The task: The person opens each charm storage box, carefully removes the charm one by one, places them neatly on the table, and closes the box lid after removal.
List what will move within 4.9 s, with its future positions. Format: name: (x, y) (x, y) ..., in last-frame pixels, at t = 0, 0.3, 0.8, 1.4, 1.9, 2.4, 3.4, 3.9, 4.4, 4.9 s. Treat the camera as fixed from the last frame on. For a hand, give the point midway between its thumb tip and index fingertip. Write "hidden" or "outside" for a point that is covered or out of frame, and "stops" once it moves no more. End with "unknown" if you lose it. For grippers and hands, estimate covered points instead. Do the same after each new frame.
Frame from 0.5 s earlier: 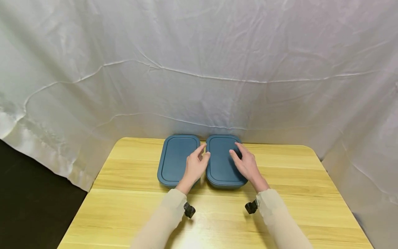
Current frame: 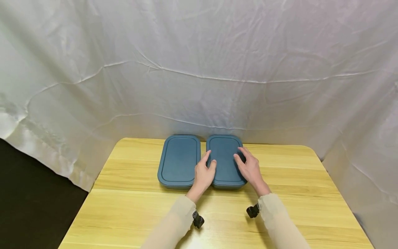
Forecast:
blue plastic box lid: (226, 160) (226, 160) (226, 161) (227, 160) (227, 160) (227, 160) (226, 160) (227, 158) (232, 156) (237, 156)
left hand: (213, 154) (212, 154) (211, 155) (211, 156) (210, 158) (210, 158) (209, 157) (210, 154) (216, 150) (223, 150)
right hand: (238, 151) (239, 153) (242, 153) (244, 153) (244, 154) (245, 154) (244, 154) (245, 153) (249, 153) (252, 155)

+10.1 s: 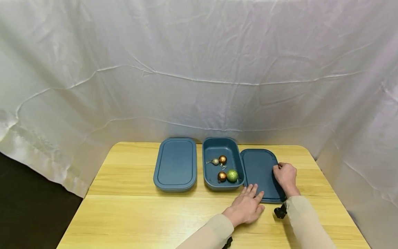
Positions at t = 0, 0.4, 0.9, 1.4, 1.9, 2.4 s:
right hand: (279, 165) (276, 166) (268, 177) (267, 174) (266, 171) (265, 165)

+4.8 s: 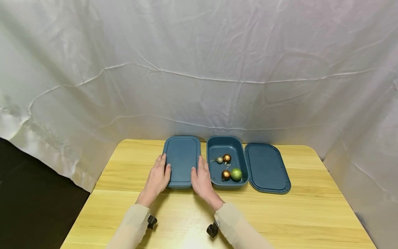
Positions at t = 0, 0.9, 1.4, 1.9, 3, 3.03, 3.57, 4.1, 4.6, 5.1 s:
blue plastic box lid: (181, 161) (181, 160) (181, 161) (180, 161) (181, 159) (181, 159) (180, 157) (179, 157) (177, 156) (173, 157)
left hand: (168, 159) (167, 160) (167, 160) (167, 159) (167, 159) (166, 159) (165, 158) (163, 158) (163, 155) (175, 142)
right hand: (198, 161) (199, 164) (199, 164) (199, 164) (198, 160) (198, 160) (196, 156) (194, 153) (190, 152) (184, 154)

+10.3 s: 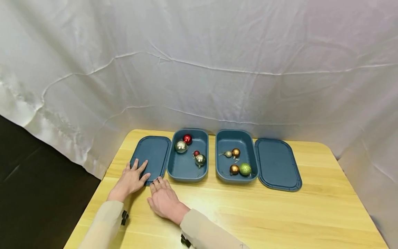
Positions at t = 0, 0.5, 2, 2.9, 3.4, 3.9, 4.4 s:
right hand: (150, 190) (151, 186) (185, 147) (183, 147) stops

